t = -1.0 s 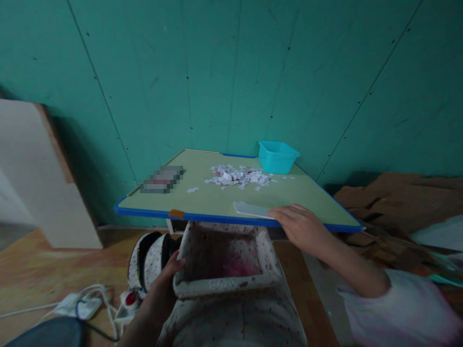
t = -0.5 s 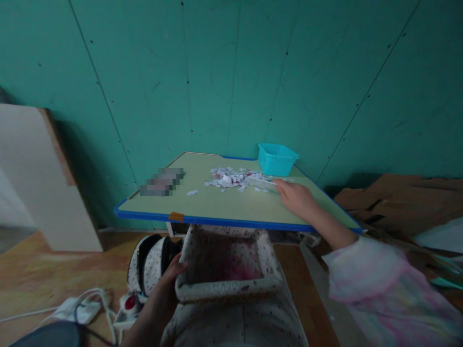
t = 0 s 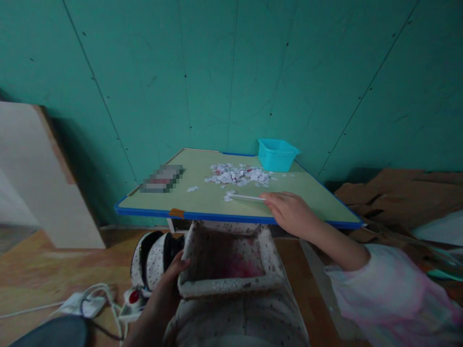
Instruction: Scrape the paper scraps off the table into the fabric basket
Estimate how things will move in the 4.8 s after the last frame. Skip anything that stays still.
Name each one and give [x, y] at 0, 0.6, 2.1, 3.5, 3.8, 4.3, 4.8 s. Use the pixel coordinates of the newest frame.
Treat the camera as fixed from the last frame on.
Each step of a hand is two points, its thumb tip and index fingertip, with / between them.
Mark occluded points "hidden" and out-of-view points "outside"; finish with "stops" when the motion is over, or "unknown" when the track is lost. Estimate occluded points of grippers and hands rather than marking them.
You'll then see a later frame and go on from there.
white plastic scraper: [250, 198] [253, 194] [251, 187] [250, 187] [255, 187] [258, 187] [258, 193]
right hand: [268, 204]/[258, 199] [271, 201]/[262, 195] [266, 193]/[259, 186] [267, 191]/[262, 184] [272, 193]/[266, 185] [274, 193]/[269, 186] [276, 197]/[270, 190]

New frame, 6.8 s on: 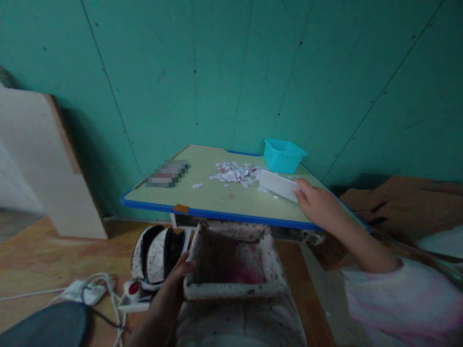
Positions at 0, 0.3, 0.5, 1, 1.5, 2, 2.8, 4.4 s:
white plastic scraper: [280, 186] [266, 183] [259, 185] [257, 190] [256, 183] [245, 189] [242, 187] [280, 195]
right hand: [297, 190]/[294, 183] [282, 189]/[279, 180] [276, 189]/[273, 181] [276, 194]/[270, 186] [271, 186]/[267, 178] [264, 189]/[258, 182] [262, 185]/[255, 181] [293, 192]/[287, 183]

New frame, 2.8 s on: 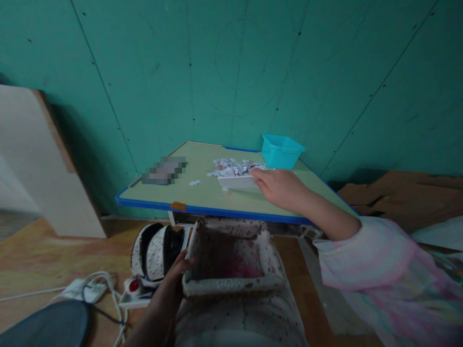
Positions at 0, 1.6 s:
white plastic scraper: [238, 183] [275, 190]
right hand: [257, 180]/[251, 177] [288, 187]/[282, 178]

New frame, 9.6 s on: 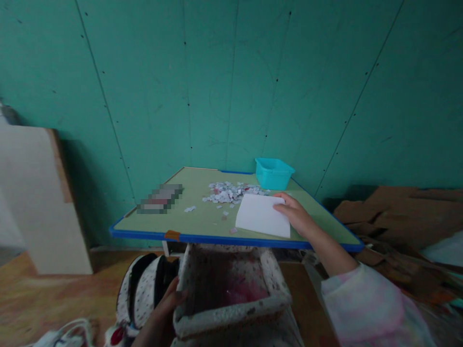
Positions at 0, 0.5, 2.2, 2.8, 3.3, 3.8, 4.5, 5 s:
white plastic scraper: [263, 215] [260, 212] [252, 199] [264, 203] [256, 207] [252, 208] [232, 213] [228, 214]
speckled fabric basket: [230, 288] [230, 287] [228, 291] [227, 290] [225, 290] [224, 289] [217, 285] [220, 287]
left hand: [186, 288]/[188, 271] [183, 290]/[186, 276] [185, 294]/[185, 278] [186, 293]/[184, 277] [183, 290]/[185, 276] [180, 290]/[183, 276] stops
right hand: [274, 207]/[271, 200] [271, 206]/[268, 198] [263, 196]/[262, 190] [275, 199]/[274, 194] [267, 203]/[266, 197] [264, 204]/[263, 199] [244, 208]/[242, 203] [238, 209]/[236, 203]

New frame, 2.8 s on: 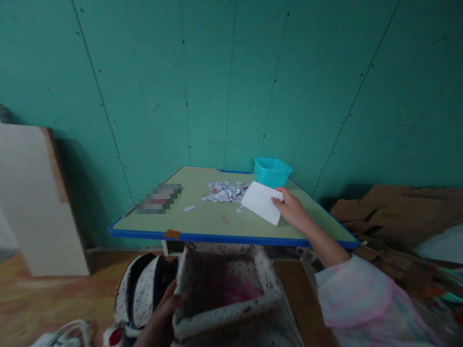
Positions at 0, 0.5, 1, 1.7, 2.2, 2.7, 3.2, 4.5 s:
white plastic scraper: [263, 202] [254, 206] [251, 207] [231, 212] [227, 213] [224, 216] stops
speckled fabric basket: [226, 288] [225, 288] [223, 287] [217, 283] [219, 285] stops
left hand: [186, 291]/[184, 276] [183, 288]/[184, 275] [180, 289]/[182, 275] stops
right hand: [273, 198]/[272, 193] [266, 202]/[264, 196] [262, 203]/[261, 198] [242, 207]/[241, 202] [237, 208]/[235, 203] [235, 211]/[233, 203] stops

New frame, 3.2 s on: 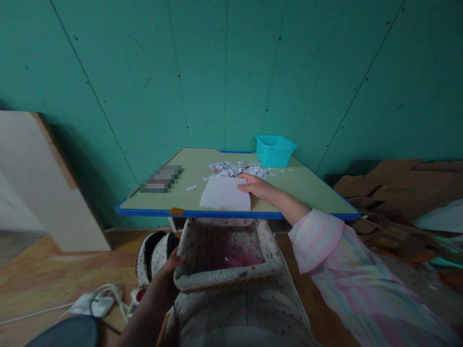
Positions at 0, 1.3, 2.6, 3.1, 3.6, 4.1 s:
white plastic scraper: [226, 194] [224, 194] [222, 220] [216, 215] [241, 164] [241, 166]
right hand: [236, 188]/[234, 182] [236, 190]/[232, 179] [248, 222]/[237, 221] [241, 216]/[232, 214] [252, 163]/[249, 156] [252, 162]/[251, 155]

